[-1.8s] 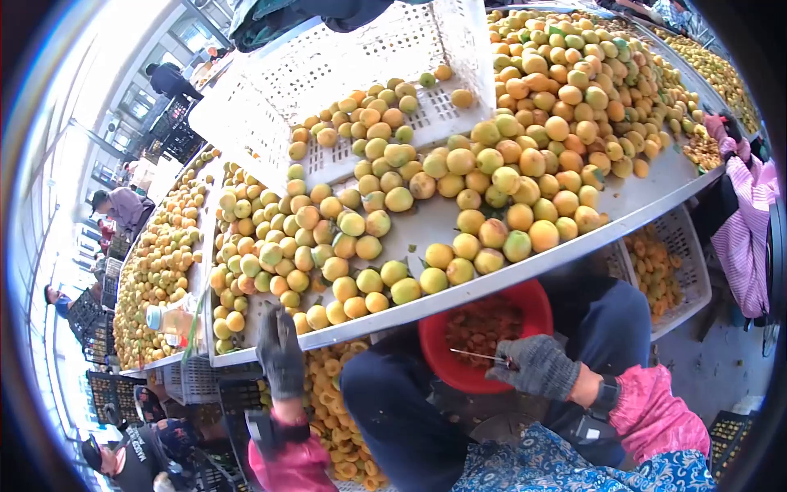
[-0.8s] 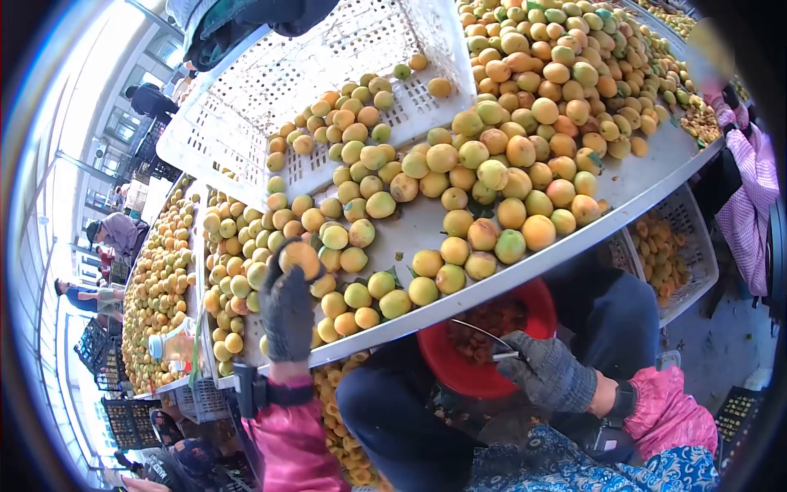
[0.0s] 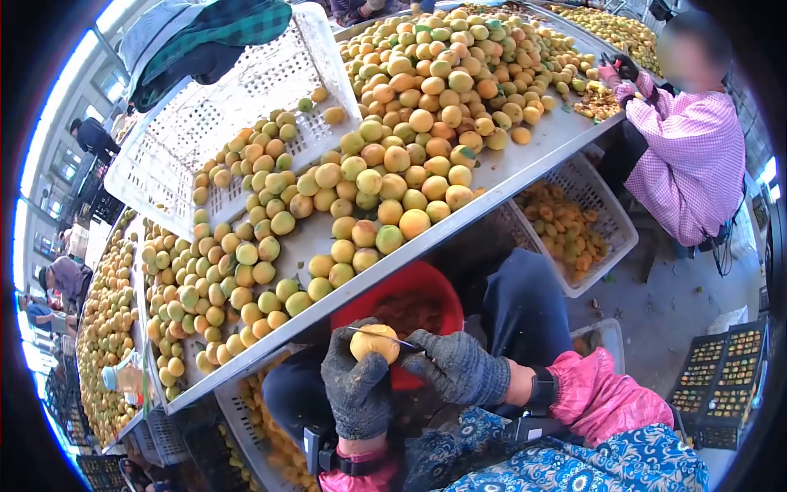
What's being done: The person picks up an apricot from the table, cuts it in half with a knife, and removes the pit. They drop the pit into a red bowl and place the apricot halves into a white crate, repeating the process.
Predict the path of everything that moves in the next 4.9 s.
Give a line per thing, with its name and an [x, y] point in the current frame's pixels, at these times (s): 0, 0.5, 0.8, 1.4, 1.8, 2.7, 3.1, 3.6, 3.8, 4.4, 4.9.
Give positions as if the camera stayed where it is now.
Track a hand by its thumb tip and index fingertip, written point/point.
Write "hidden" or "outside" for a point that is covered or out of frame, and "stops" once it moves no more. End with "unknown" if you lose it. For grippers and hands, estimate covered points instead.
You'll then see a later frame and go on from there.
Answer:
small curved knife: [396, 341] [404, 352] [402, 347] [398, 352] [401, 357] [400, 363] [394, 315] [396, 373] [426, 290] [414, 267] [404, 261]
yellow-orange apricot: [374, 343] [380, 353] [379, 343] [378, 347] [390, 352] [393, 358] [401, 360] [392, 381] [411, 392] [444, 384] [431, 380]
left hand: [379, 357]/[374, 326] [397, 373]/[375, 335] [397, 360]/[381, 328] [399, 363]/[375, 331] [413, 363]/[387, 337] [409, 364]/[393, 343] [412, 366]/[408, 347] [367, 367]/[392, 350] [404, 385]/[421, 366] [437, 370]/[443, 358] [403, 355]/[430, 352]
right hand: [408, 365]/[405, 343] [421, 370]/[421, 347] [417, 368]/[406, 336] [416, 374]/[395, 324] [427, 374]/[394, 322] [419, 376]/[392, 336] [405, 342]/[399, 325] [407, 391]/[390, 361] [419, 316]/[403, 320] [414, 282]/[402, 297] [398, 279]/[385, 301]

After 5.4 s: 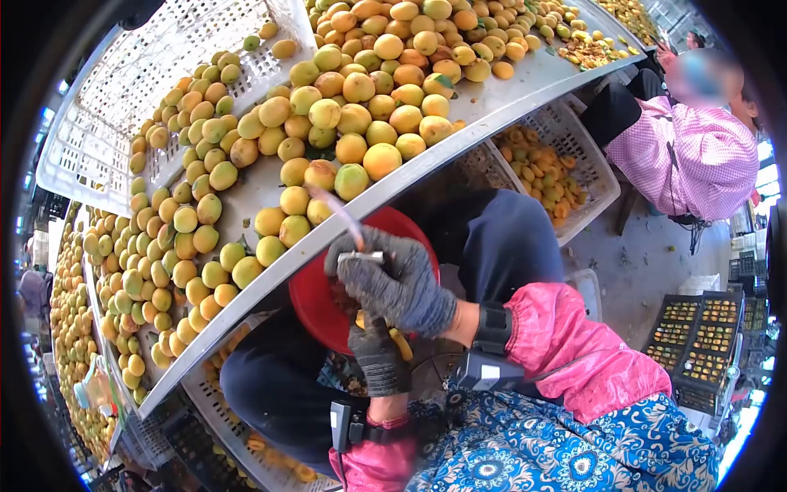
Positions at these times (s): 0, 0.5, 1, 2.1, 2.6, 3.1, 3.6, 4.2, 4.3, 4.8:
small curved knife: [352, 226] [354, 329] [313, 355] [363, 279] [357, 239] [373, 275] [398, 340] [404, 327] [404, 324] [406, 333]
yellow-orange apricot: [391, 337] [372, 351] [314, 413] hidden hidden hidden hidden hidden hidden hidden
yellow-orange apricot: [186, 245] [186, 245] [186, 245] [182, 226] [171, 257] [351, 328] [378, 346] [397, 339] [399, 339] [386, 340]
left hand: [364, 312]/[374, 303] [318, 329]/[366, 310] [248, 406]/[292, 380] [190, 239]/[175, 213] [187, 277]/[167, 245] [363, 346]/[326, 291] [372, 351]/[381, 328] [388, 356]/[386, 319] [402, 355]/[383, 320] [403, 357]/[374, 322]
right hand: [338, 276]/[331, 269] [381, 346]/[358, 323] [331, 395]/[322, 385] [380, 287]/[382, 278] [356, 281]/[353, 262] [370, 353]/[345, 298] [411, 377]/[396, 316] [418, 364]/[402, 319] [422, 361]/[407, 326] [423, 356]/[416, 327]

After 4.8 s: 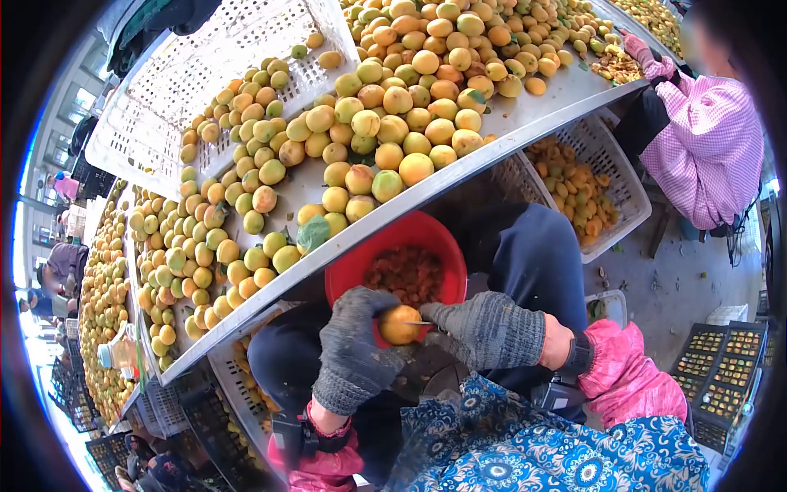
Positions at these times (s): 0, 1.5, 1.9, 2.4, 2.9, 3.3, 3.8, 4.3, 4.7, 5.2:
small curved knife: [421, 323] [413, 284] [403, 352] [463, 230] [461, 231] [422, 246] [357, 308] [360, 296] [380, 268] [398, 254]
yellow-orange apricot: [400, 325] [406, 318] [399, 351] [449, 372] [459, 369] [454, 366] [439, 379] [443, 373] [440, 368] [448, 371]
left hand: [416, 345]/[392, 309] [418, 343]/[411, 311] [367, 336]/[396, 321] [400, 352]/[440, 331] [434, 341]/[449, 332] [427, 327]/[447, 317] [402, 342]/[432, 325] [408, 340]/[437, 330] [409, 336]/[437, 330] [424, 339]/[458, 335]
right hand: [433, 346]/[432, 319] [425, 310]/[415, 300] [419, 374]/[402, 338] [449, 256]/[428, 258] [446, 250]/[431, 259] [410, 270]/[402, 279] [366, 337]/[370, 338] [371, 323]/[369, 327] [383, 290]/[380, 303] [394, 293]/[384, 306]

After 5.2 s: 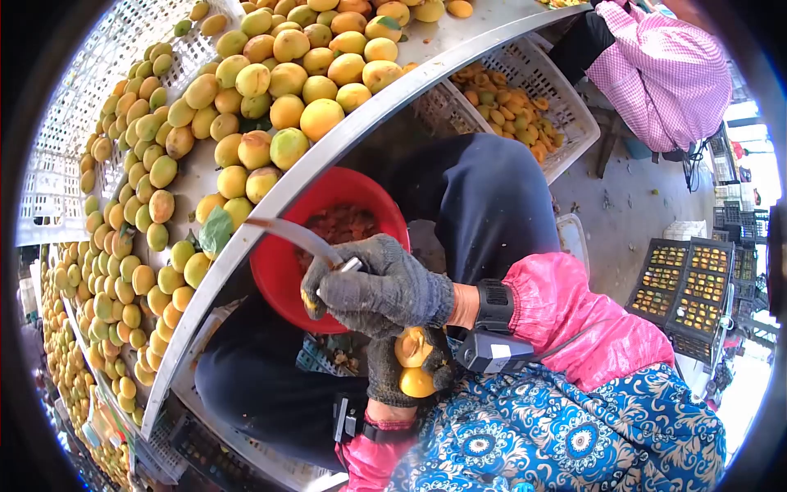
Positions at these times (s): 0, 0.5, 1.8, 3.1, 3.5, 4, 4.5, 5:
small curved knife: [310, 244] [298, 296] [340, 239] [340, 342] [308, 285] [339, 374] [329, 316] [307, 305]
yellow-orange apricot: [414, 362] [433, 368] [428, 379] [375, 369] [356, 378] [373, 398] [278, 460] hidden
left hand: [375, 322]/[413, 307] [390, 329]/[440, 323] [371, 344]/[422, 338] [322, 342]/[357, 320] [310, 343]/[347, 319] [322, 351]/[370, 338] [217, 446]/[252, 412] [160, 427]/[155, 421]
right hand: [318, 303]/[312, 316] [312, 310]/[326, 337] [349, 265]/[335, 300] [360, 359]/[352, 334] [336, 314]/[316, 291] [381, 377]/[355, 376] [336, 389]/[322, 372] [340, 324]/[326, 307]

